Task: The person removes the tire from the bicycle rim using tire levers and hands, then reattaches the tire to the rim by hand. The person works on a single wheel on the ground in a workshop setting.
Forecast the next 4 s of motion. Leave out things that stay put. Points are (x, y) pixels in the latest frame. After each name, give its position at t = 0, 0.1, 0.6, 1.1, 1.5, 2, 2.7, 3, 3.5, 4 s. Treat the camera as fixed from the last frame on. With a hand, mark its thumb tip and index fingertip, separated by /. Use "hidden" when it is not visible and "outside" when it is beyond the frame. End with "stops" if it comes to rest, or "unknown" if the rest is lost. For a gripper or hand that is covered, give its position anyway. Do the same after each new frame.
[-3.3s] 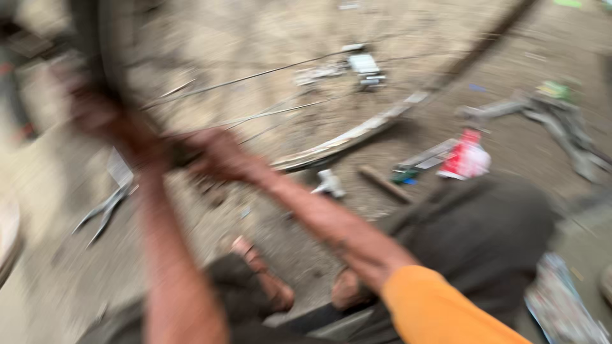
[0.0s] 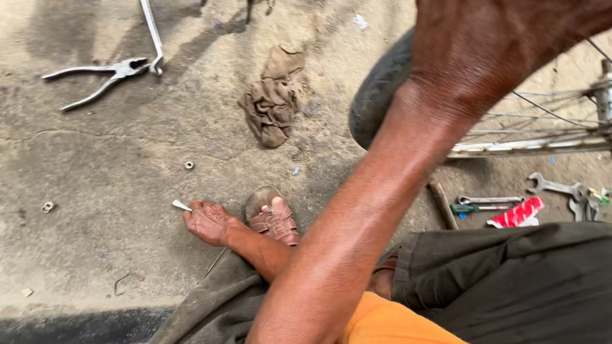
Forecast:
spoked bicycle wheel with black tire: (600, 98) outside outside outside outside outside outside outside outside outside
thin bent metal tire lever: (184, 206) (187, 206) (499, 130) (563, 153) (503, 157) hidden hidden hidden hidden (472, 112)
right hand: (218, 201)/(214, 187) (217, 205)/(212, 188) (420, 130)/(411, 96) (427, 130)/(398, 89) (385, 130)/(376, 81) (349, 125)/(384, 85) (296, 133)/(358, 88) (298, 116)/(377, 71) (353, 127)/(378, 87) (426, 106)/(386, 95)

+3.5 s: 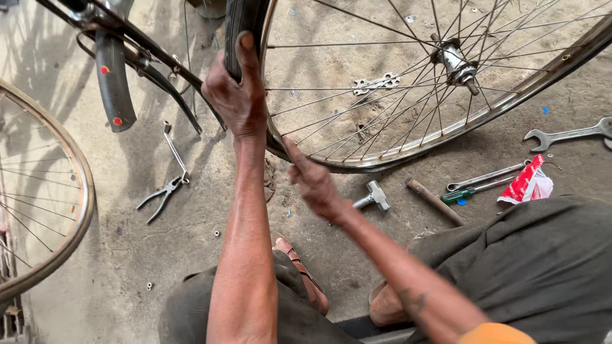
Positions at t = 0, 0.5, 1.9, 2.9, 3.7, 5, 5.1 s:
spoked bicycle wheel with black tire: (455, 63) (453, 63) (483, 58) (473, 60) (477, 61) (509, 71) (510, 78)
thin bent metal tire lever: hidden (291, 141) (276, 170) (291, 161) (366, 247) stops
left hand: (243, 50)/(247, 69) (243, 53)/(249, 73) (275, 29)/(265, 64) (274, 41)/(270, 58) (312, 39)/(291, 60) (407, 98)/(352, 67) (403, 100)/(350, 66)
right hand: (294, 169)/(284, 139) (323, 136)/(298, 140) (255, 173)/(262, 147) (274, 183)/(275, 184) (325, 173)/(322, 166) (356, 194)/(344, 188) (355, 193)/(341, 185)

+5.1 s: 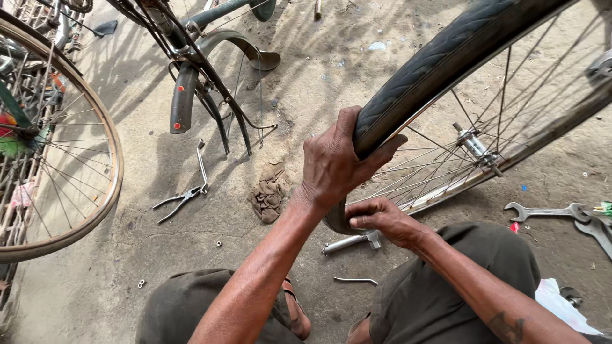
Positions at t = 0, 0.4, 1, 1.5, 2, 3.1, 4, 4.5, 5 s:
spoked bicycle wheel with black tire: (476, 148) (473, 161) (453, 157) (451, 152) (446, 152) (440, 151) (439, 142) (453, 140) (430, 144)
left hand: (396, 147)/(363, 119) (386, 135)/(344, 122) (337, 124)/(313, 128) (338, 113)/(314, 121) (341, 111)/(317, 115) (355, 119)/(324, 103) (353, 115)/(324, 91) unknown
right hand: (352, 224)/(342, 217) (331, 218)/(322, 209) (318, 213)/(308, 206) (319, 209)/(308, 204) (316, 196)/(310, 187) (333, 208)/(325, 197) (343, 228)/(328, 219) (347, 219)/(339, 215) (351, 290)/(350, 282)

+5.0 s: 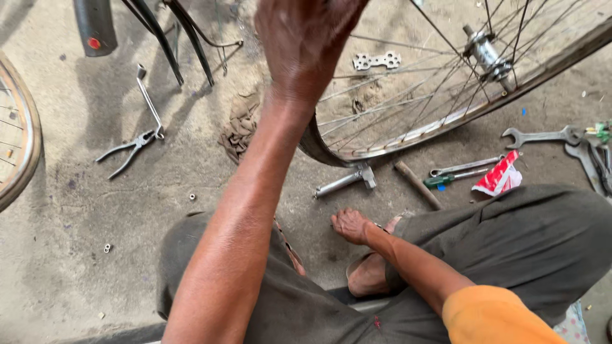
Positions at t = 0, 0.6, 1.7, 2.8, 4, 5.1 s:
spoked bicycle wheel with black tire: (488, 57) (492, 62) (504, 55) (490, 65) (484, 63) (483, 62)
thin bent metal tire lever: hidden hidden (311, 120) hidden (278, 108) (296, 115)
left hand: outside outside (342, 8)/(307, 8) outside/(272, 21) outside/(270, 18) (271, 17)/(269, 28)
right hand: (340, 226)/(338, 218) (338, 183)/(323, 164) (323, 134)/(286, 112) (241, 141)/(231, 126) (268, 141)/(290, 103) (319, 121)/(304, 122)

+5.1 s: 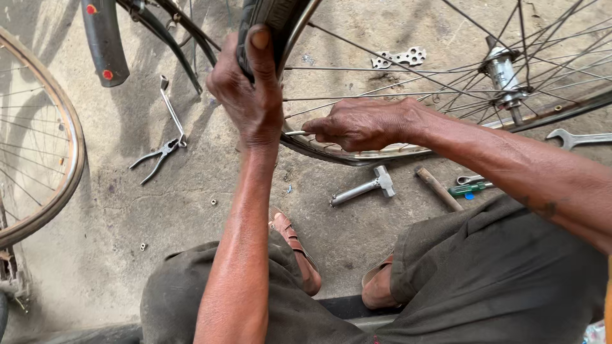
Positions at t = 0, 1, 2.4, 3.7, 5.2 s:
spoked bicycle wheel with black tire: (504, 78) (503, 88) (530, 79) (505, 119) (546, 90)
thin bent metal tire lever: (299, 133) hidden hidden (285, 150) (316, 130)
left hand: (258, 45)/(265, 48) (285, 37)/(284, 52) (237, 47)/(287, 71) (243, 54)/(281, 65) (275, 28)/(294, 35)
right hand: (325, 135)/(312, 135) (247, 132)/(238, 126) (349, 148)/(319, 121) (279, 146)/(280, 124) (320, 164)/(330, 119)

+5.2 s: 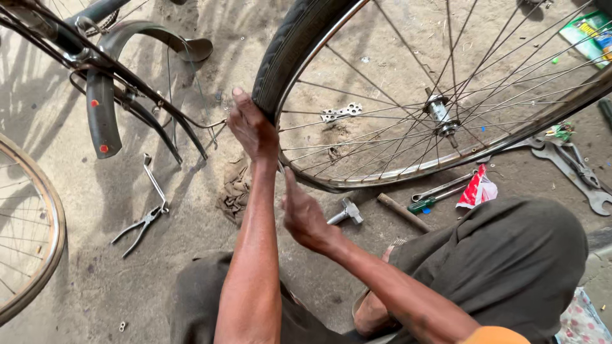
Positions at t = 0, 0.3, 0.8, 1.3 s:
thin bent metal tire lever: (282, 169) (290, 164) (296, 167) (297, 254)
left hand: (240, 100)/(256, 105) (243, 89)/(270, 112) (243, 83)/(271, 110) (250, 88)/(269, 117)
right hand: (292, 202)/(294, 162) (300, 186)/(298, 156) (303, 189)/(305, 163) (308, 183)/(304, 171)

